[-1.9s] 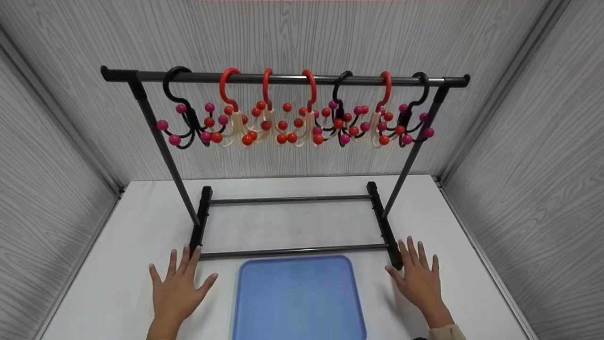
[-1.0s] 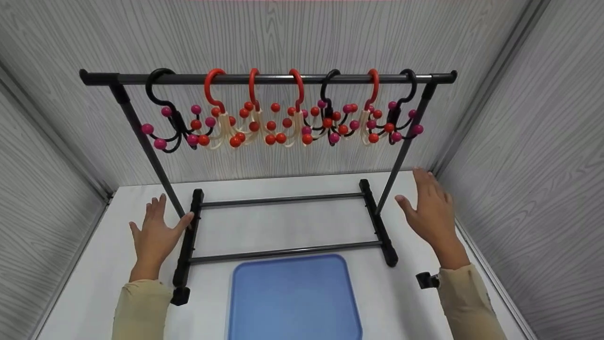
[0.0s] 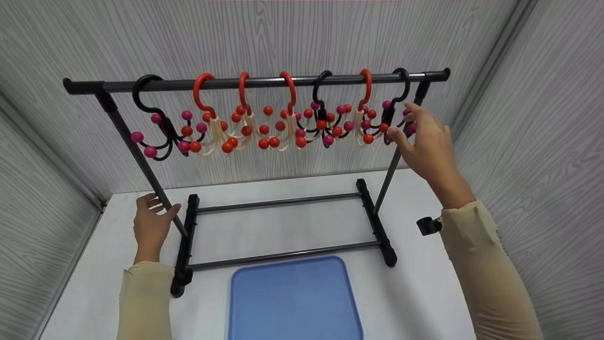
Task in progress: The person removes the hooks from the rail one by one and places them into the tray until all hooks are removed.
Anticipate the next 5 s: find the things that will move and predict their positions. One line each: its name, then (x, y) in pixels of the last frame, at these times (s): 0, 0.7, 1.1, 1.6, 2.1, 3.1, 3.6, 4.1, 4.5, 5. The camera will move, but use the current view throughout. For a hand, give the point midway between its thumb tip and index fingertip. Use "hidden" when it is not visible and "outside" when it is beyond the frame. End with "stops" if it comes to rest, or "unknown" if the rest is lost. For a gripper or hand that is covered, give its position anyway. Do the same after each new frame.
black multi-prong hook with pink balls: (390, 111) (390, 111) (391, 110) (391, 110) (398, 109) (404, 100) (406, 99) (407, 105) (406, 117) (389, 153)
right hand: (393, 111) (392, 100) (398, 95) (398, 90) (404, 87) (413, 76) (417, 73) (419, 79) (422, 91) (401, 128)

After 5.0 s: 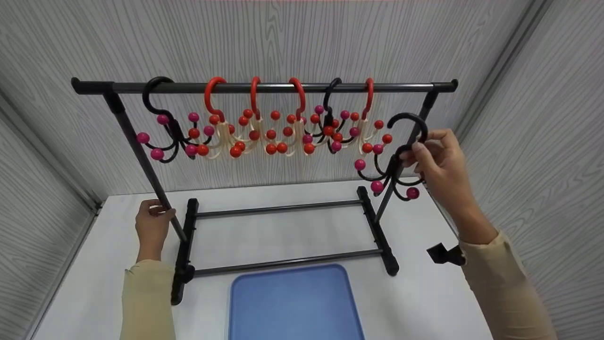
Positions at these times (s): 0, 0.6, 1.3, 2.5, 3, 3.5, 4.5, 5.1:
black multi-prong hook with pink balls: (396, 161) (377, 198) (348, 242) (329, 280) (327, 287) stops
right hand: (410, 138) (388, 175) (355, 221) (334, 258) (332, 265) (331, 267) (341, 260) (368, 215)

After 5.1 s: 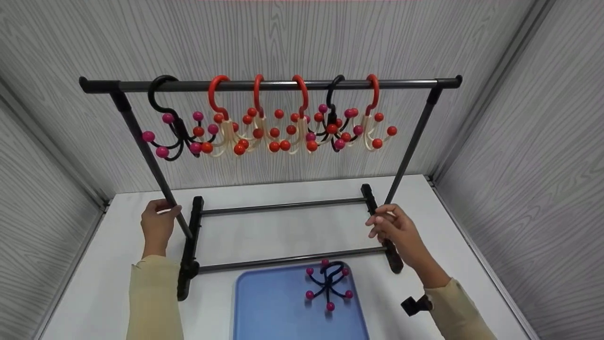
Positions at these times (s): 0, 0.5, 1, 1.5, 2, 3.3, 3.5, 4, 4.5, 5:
red and cream multi-prong hook: (368, 117) (368, 117) (368, 117) (368, 117) (367, 118) (385, 111) (390, 109) (413, 120) (416, 165) (403, 208)
right hand: (371, 212) (387, 168) (380, 125) (373, 99) (365, 100) (387, 92) (395, 91) (422, 103) (424, 150) (409, 195)

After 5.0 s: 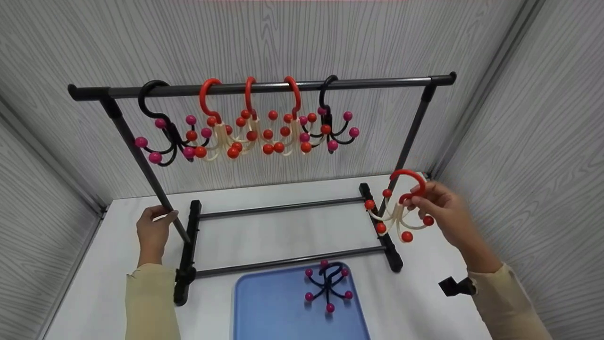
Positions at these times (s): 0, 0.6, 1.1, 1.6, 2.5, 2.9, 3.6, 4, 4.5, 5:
red and cream multi-prong hook: (400, 208) (375, 273) (357, 309) (346, 311) (341, 312) stops
right hand: (406, 194) (384, 258) (364, 293) (353, 297) (347, 300) (355, 291) (365, 242) (369, 204) (359, 144) (330, 112)

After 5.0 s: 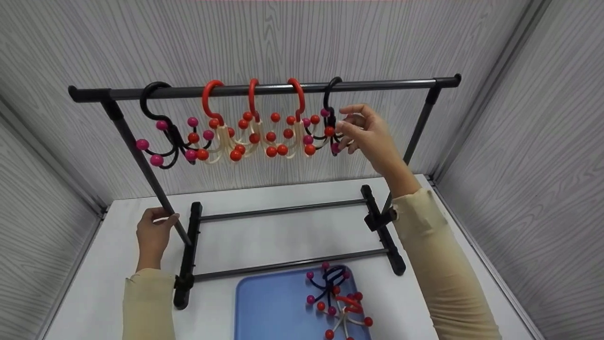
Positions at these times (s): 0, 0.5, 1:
right hand: (334, 114) (321, 107) (323, 107)

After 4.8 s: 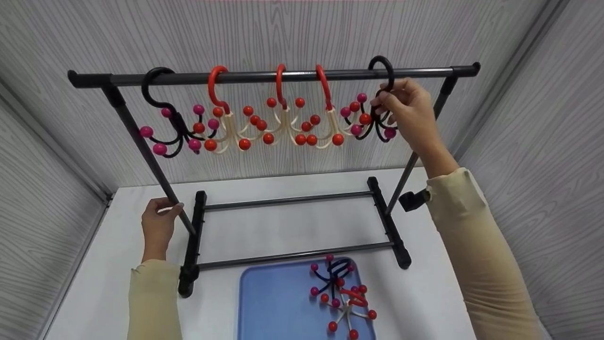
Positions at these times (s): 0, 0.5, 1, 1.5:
black multi-prong hook with pink balls: (376, 107) (374, 107) (372, 106) (375, 123)
right hand: (377, 89) (372, 88) (369, 86) (373, 103)

